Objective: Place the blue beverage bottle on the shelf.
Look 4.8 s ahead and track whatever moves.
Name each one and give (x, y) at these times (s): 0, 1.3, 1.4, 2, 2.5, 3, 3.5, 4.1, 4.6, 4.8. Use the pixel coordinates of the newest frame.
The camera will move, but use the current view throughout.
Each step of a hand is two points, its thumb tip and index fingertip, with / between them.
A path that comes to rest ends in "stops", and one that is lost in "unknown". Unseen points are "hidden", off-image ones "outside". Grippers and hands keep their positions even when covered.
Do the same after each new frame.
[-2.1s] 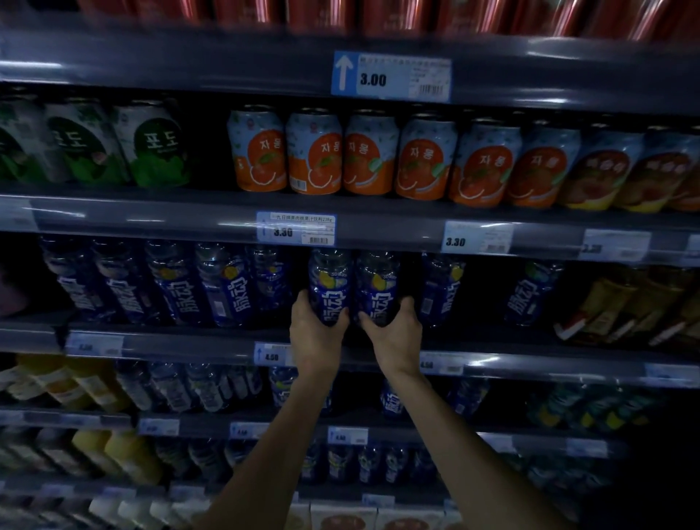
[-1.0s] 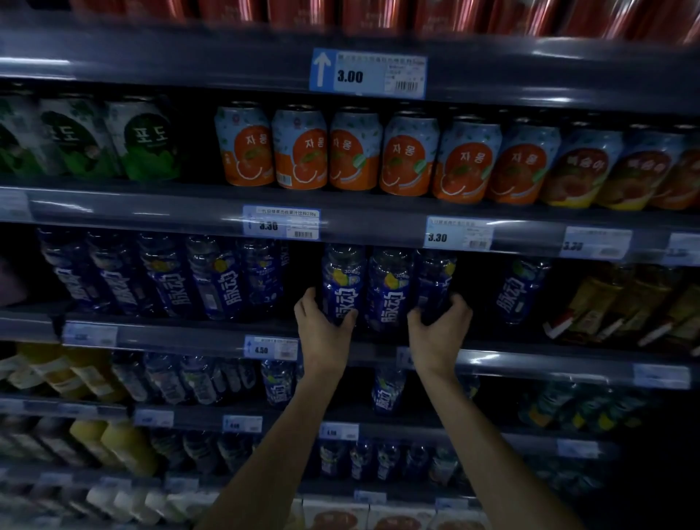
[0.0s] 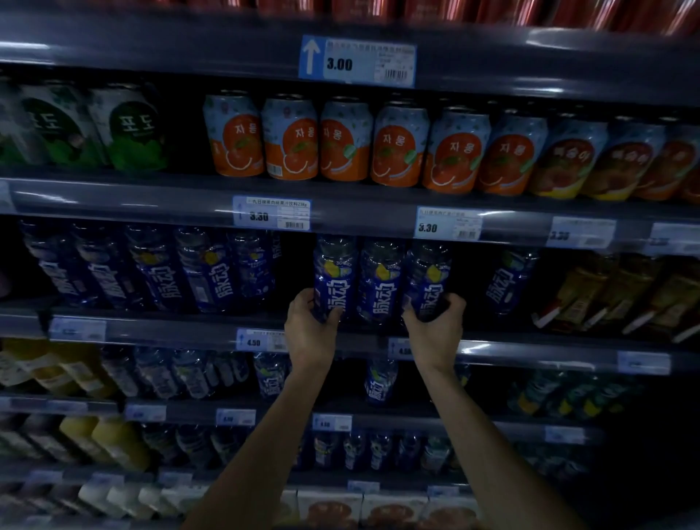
blue bottle with yellow fruit label: (334, 278) (332, 310) stops
blue bottle with yellow fruit label: (427, 281) (416, 303) stops
blue bottle with lime label: (507, 281) (516, 276) (515, 275) (510, 271) (522, 293) (450, 378) (354, 403) (339, 367) stops
left hand: (338, 306)/(312, 289) (438, 342)/(403, 322) (449, 343)/(412, 324) (455, 349)/(420, 333) (411, 369)/(373, 344) (348, 428)/(317, 401) (312, 443)/(293, 416) (315, 434)/(305, 405) (310, 429)/(302, 403) (309, 427)/(301, 401)
right hand: (406, 302)/(442, 294) (491, 295)/(527, 278) (490, 295)/(523, 275) (490, 293)/(514, 277) (486, 312)/(526, 298) (413, 398)/(453, 372) (334, 427)/(359, 403) (327, 389)/(346, 369) (325, 388)/(347, 373) (329, 388)/(345, 380)

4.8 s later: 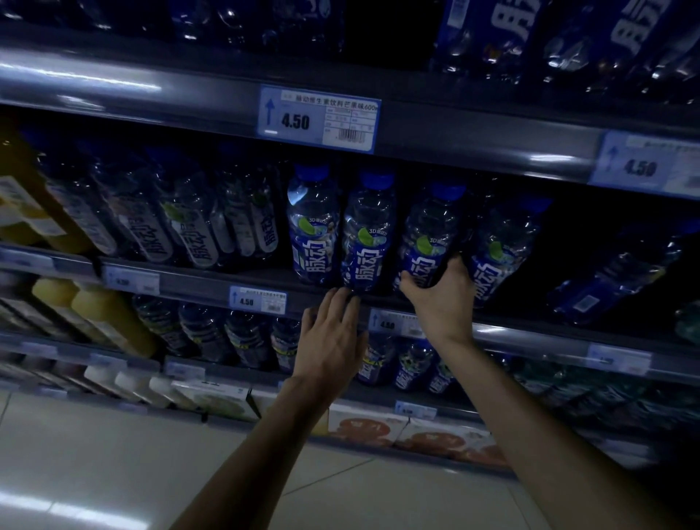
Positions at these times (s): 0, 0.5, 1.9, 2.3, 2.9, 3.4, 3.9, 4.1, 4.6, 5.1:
blue bottle with lime label: (429, 239) (429, 243) (478, 248) stops
blue bottle with lime label: (314, 226) (314, 226) (314, 226) (313, 225) (342, 229) (364, 229) (368, 231) (376, 237) stops
blue bottle with lime label: (369, 233) (369, 233) (369, 233) (369, 233) (397, 235) (420, 235) (423, 238) (425, 246) stops
blue bottle with lime label: (503, 248) (503, 248) (538, 257) stops
left hand: (367, 325)/(355, 289) (395, 316)/(383, 284) (452, 292)/(427, 260) (328, 274)/(283, 249) (346, 272)/(327, 250) (364, 275)/(339, 251) (368, 275)/(344, 252) (384, 305)/(340, 262) (569, 372)/(548, 324) (583, 355)/(546, 329)
right hand: (403, 271)/(428, 264) (470, 302)/(493, 293) (500, 306)/(533, 299) (378, 289)/(408, 267) (372, 273)/(408, 267) (389, 273)/(421, 275) (398, 279)/(424, 288) (458, 293)/(466, 307) (583, 299)/(632, 293) (578, 287)/(601, 277)

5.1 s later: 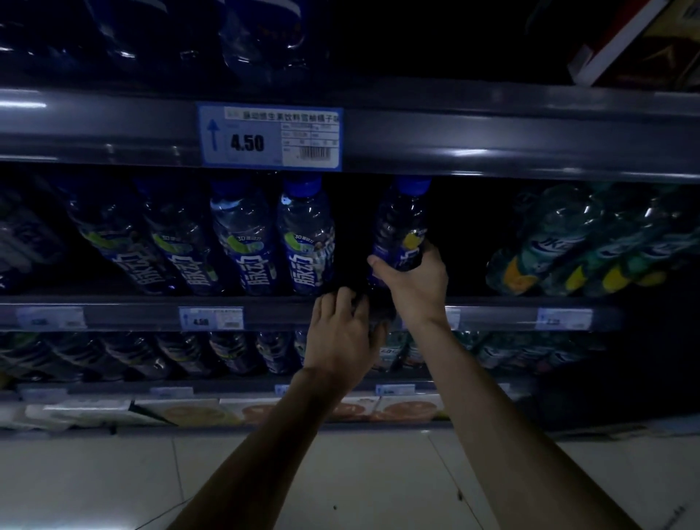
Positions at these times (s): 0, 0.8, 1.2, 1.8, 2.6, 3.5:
blue bottle with yellow fruit label: (400, 232) (413, 295) (529, 82) outside outside outside
left hand: (380, 323)/(359, 301) (334, 330)/(311, 277) (317, 204)/(287, 115) (294, 148)/(257, 57) (294, 162)/(262, 67) (295, 155)/(255, 45)
right hand: (371, 256)/(399, 242) (366, 326)/(415, 298) (388, 183)/(479, 155) outside outside outside

